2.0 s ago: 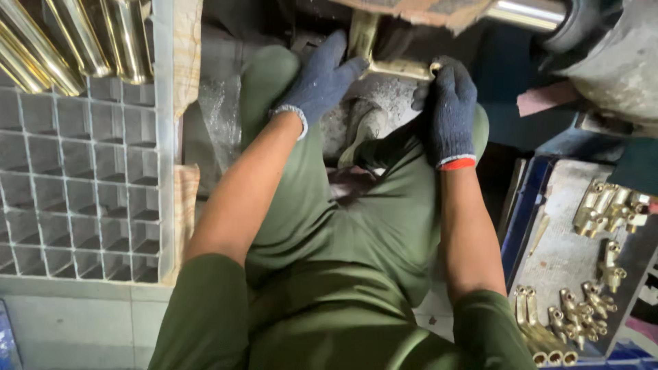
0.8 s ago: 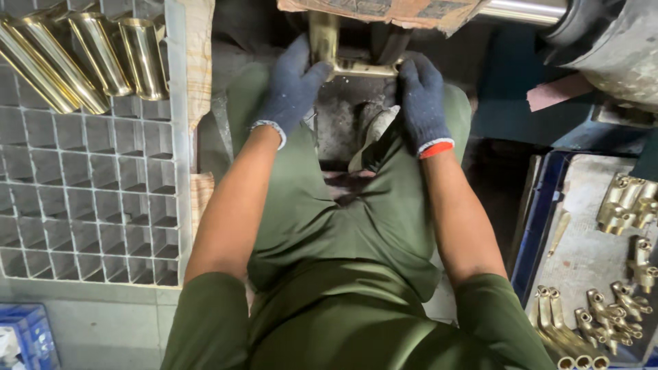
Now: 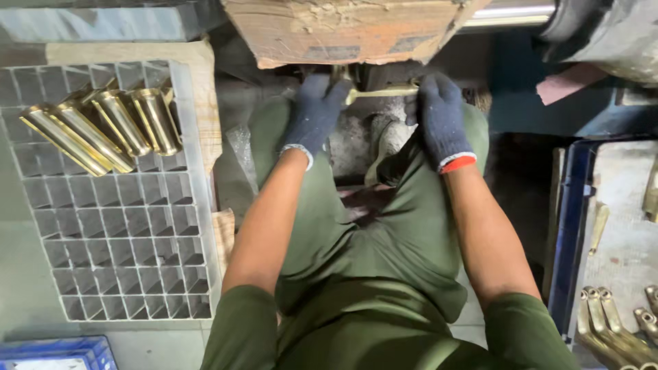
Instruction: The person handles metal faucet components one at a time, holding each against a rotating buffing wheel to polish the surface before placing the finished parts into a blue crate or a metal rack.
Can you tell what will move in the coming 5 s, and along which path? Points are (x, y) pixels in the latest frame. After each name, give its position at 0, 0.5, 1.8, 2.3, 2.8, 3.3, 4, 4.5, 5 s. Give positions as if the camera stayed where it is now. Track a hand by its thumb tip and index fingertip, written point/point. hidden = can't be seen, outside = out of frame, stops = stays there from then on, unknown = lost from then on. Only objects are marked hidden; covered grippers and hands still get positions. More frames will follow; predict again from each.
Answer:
brass faucet body with spout: (360, 91) (359, 91) (363, 124) (378, 70) (370, 78) (338, 108) (333, 90) (337, 93) (341, 152)
left hand: (344, 80)/(336, 79) (340, 81)/(336, 84) (345, 138)/(344, 113) (367, 78)/(356, 71) (362, 68)/(355, 85) (336, 129)/(320, 89) (326, 84)/(320, 84) (334, 96)/(332, 84) (336, 168)/(331, 143)
right hand: (425, 77)/(415, 86) (419, 72)/(407, 79) (433, 133)/(424, 116) (448, 75)/(436, 71) (442, 59)/(427, 75) (406, 93)/(395, 97) (408, 73)/(393, 92) (405, 77)/(393, 94) (435, 131)/(410, 130)

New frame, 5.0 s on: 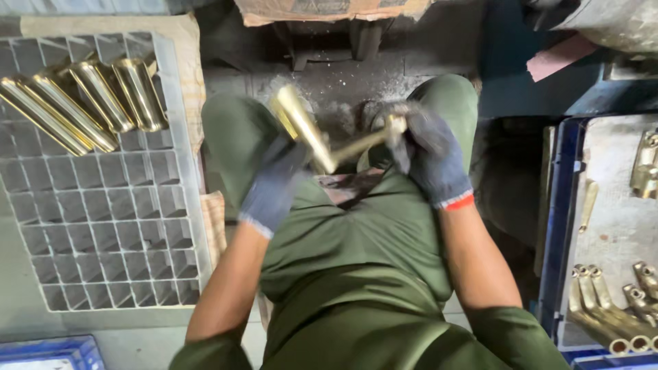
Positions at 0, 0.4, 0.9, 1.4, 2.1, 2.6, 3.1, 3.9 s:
brass faucet body with spout: (323, 144) (362, 176) (360, 149) (349, 129) (348, 105) (348, 105) (337, 134) (349, 180)
left hand: (320, 161)/(315, 136) (336, 184)/(348, 172) (341, 152)/(352, 150) (327, 128)/(336, 126) (324, 92)/(334, 91) (322, 88)/(331, 84) (322, 148)/(333, 142) (334, 225)/(328, 171)
right hand: (414, 116)/(390, 117) (373, 123)/(371, 102) (362, 94)/(359, 86) (370, 81)/(357, 85) (357, 82)/(351, 77) (359, 107)/(362, 98) (364, 108)/(365, 122) (378, 183)/(365, 161)

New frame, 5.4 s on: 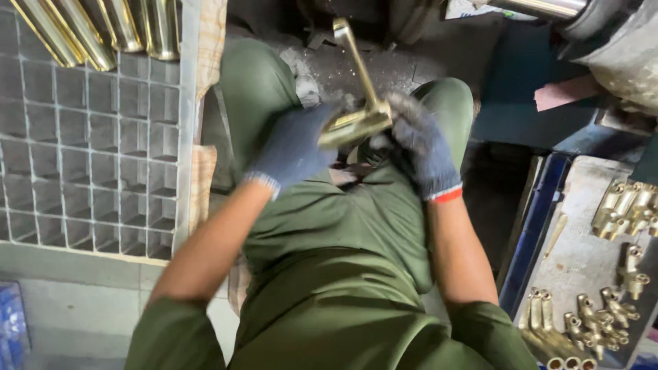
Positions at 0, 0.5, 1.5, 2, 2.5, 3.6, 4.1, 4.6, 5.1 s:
brass faucet body with spout: (358, 119) (355, 73) (351, 74) (360, 175) (367, 191) (370, 194) (387, 177) (380, 199) (362, 138)
left hand: (335, 148)/(336, 104) (330, 86)/(340, 62) (332, 87)/(339, 70) (338, 193)/(345, 157) (336, 211)/(350, 171) (338, 208)/(354, 171) (362, 204)/(363, 166) (349, 127)/(362, 125) (361, 92)/(368, 96)
right hand: (397, 120)/(384, 96) (370, 90)/(372, 69) (388, 73)/(371, 77) (394, 179)/(372, 163) (395, 205)/(374, 184) (395, 219)/(386, 184) (377, 197)/(370, 172) (369, 224)/(382, 200) (372, 158)/(369, 136)

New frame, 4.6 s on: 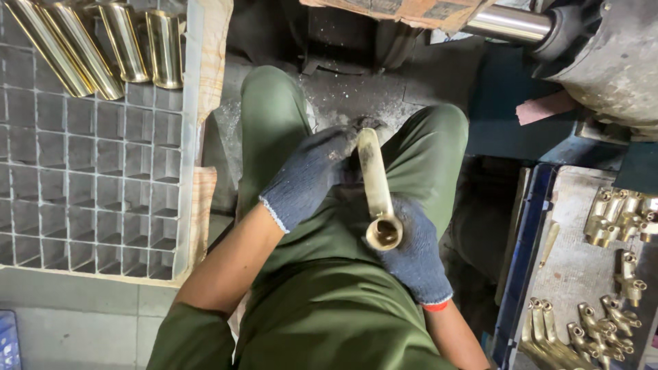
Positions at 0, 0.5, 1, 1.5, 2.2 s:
brass faucet body with spout: (380, 211) (361, 147) (362, 151) (376, 121) (376, 167)
left hand: (347, 140)/(360, 136) (359, 102)/(367, 105) (354, 89)/(358, 106) (355, 74)/(366, 79) (355, 104)/(368, 110)
right hand: (370, 235)/(382, 210) (371, 167)/(368, 146) (375, 174)/(370, 150) (386, 137)/(387, 108) (402, 189)/(391, 154)

